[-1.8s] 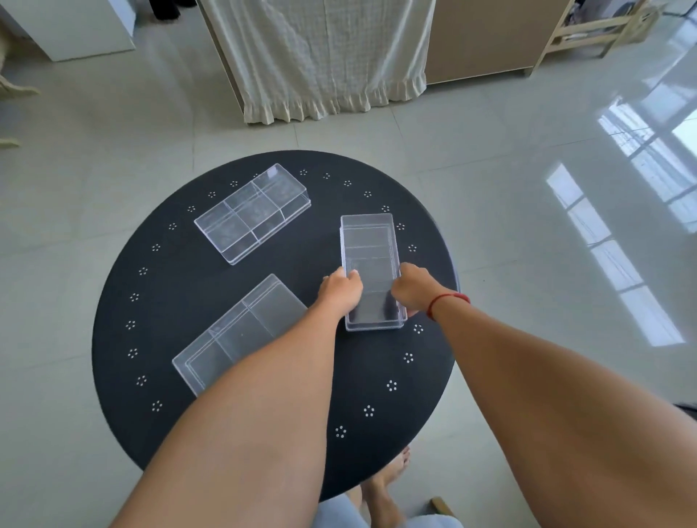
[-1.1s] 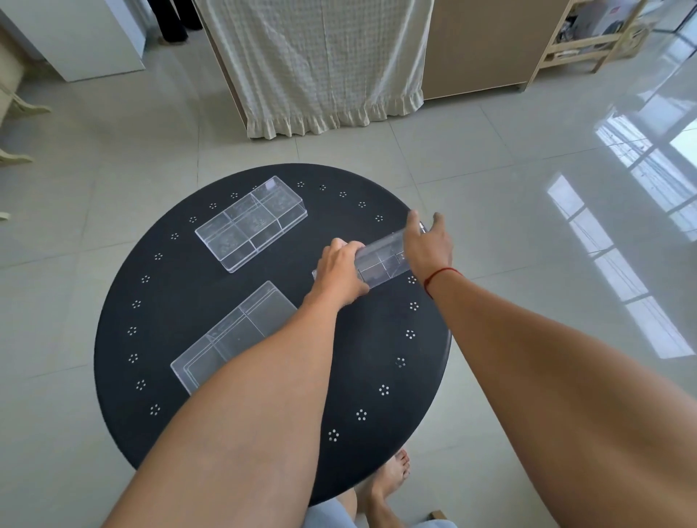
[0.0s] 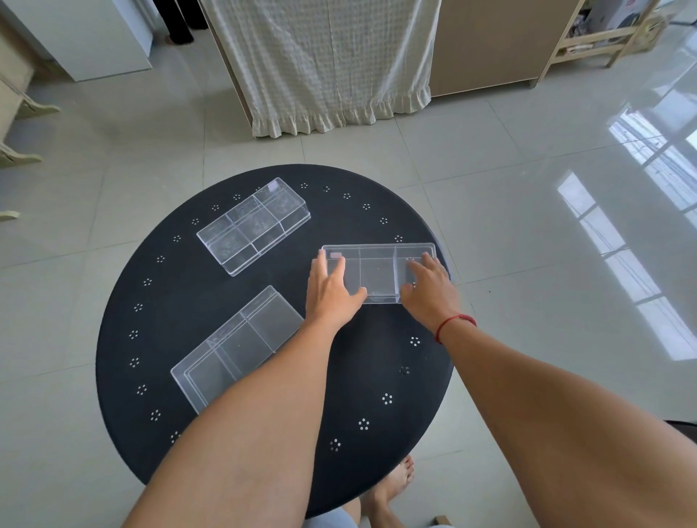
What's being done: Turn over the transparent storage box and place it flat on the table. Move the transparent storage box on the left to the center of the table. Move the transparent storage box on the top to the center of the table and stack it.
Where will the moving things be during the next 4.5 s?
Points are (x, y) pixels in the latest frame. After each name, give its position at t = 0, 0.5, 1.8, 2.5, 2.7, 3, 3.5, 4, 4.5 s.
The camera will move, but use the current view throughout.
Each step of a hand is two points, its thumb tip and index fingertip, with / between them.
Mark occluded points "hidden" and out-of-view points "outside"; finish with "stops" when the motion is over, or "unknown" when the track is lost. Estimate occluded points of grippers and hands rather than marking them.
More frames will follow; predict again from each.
clear plastic compartment box: (378, 272) (390, 277) (402, 273) stops
clear plastic compartment box: (242, 348) (242, 348) (230, 329) (245, 338) (247, 334) (258, 342) (278, 368) stops
left hand: (362, 285)/(338, 253) (340, 272)/(324, 239) (185, 328)/(158, 320) (203, 349)/(198, 336) (217, 357)/(205, 328) (230, 365)/(226, 335) (248, 343)/(225, 315) (233, 266)/(209, 250) (229, 222)/(189, 229)
right hand: (407, 284)/(410, 260) (387, 265)/(395, 242) (237, 280)/(281, 262) (266, 331)/(269, 307) (283, 333)/(261, 302) (285, 343)/(274, 308) (292, 336)/(280, 313) (263, 257)/(268, 228) (265, 200)/(292, 184)

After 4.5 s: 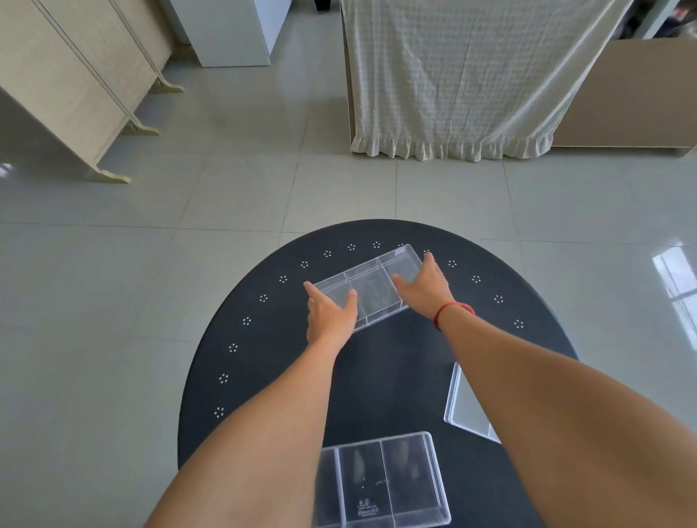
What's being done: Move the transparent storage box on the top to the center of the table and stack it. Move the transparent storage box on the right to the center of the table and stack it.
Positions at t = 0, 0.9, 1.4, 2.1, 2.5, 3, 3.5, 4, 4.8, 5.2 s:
clear plastic compartment box: (470, 405) (470, 405) (470, 405) (470, 405) (470, 405) (470, 405) (470, 405) (470, 405) (529, 419) (437, 361)
clear plastic compartment box with red sticker: (369, 291) (365, 318) (368, 334) (361, 330) (354, 287) (349, 250) (347, 245) stops
left hand: (350, 291)/(304, 283) (326, 286)/(300, 287) (340, 331)/(328, 322) (362, 348)/(328, 309) (349, 295)/(324, 266) (343, 257)/(326, 243) (331, 250)/(324, 231) (331, 246)/(322, 226) (518, 422)/(478, 367) (414, 364)/(374, 318)
right hand: (395, 277)/(424, 259) (408, 279)/(417, 294) (407, 336)/(411, 318) (380, 354)/(382, 317) (369, 298)/(374, 266) (360, 258)/(370, 234) (364, 251)/(370, 236) (368, 252)/(383, 245) (564, 430)/(602, 414) (471, 371)/(513, 333)

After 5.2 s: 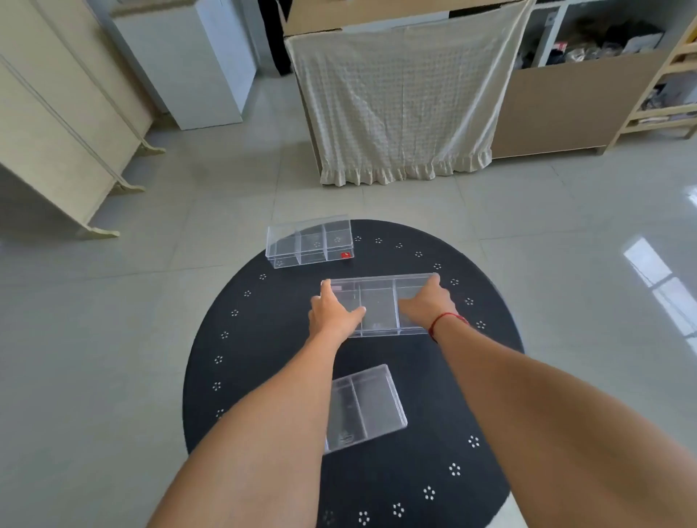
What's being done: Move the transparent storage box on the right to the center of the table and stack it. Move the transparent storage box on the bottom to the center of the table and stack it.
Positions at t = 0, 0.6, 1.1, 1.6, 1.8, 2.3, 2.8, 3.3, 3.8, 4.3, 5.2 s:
clear plastic compartment box: (381, 305) (302, 328) (300, 302) (302, 287) (304, 281) (307, 276) stops
clear plastic compartment box: (346, 412) (346, 412) (346, 412) (346, 412) (346, 412) (346, 412) (346, 412) (346, 412) (337, 409) (321, 362) (310, 317)
left hand: (361, 307)/(329, 280) (309, 343)/(270, 312) (302, 313)/(282, 295) (299, 295)/(283, 280) (295, 290)/(282, 273) (294, 284)/(287, 274) (293, 284)/(288, 273) (294, 318)/(282, 306) (305, 409)/(267, 392) (291, 368)/(261, 348) (292, 329)/(285, 317)
right hand: (404, 304)/(435, 275) (330, 336)/(354, 303) (323, 311)/(325, 296) (321, 295)/(326, 285) (321, 289)/(326, 279) (322, 278)/(328, 279) (323, 276)/(328, 278) (324, 315)/(336, 306) (361, 387)/(385, 349) (342, 360)/(363, 317) (334, 328)/(329, 312)

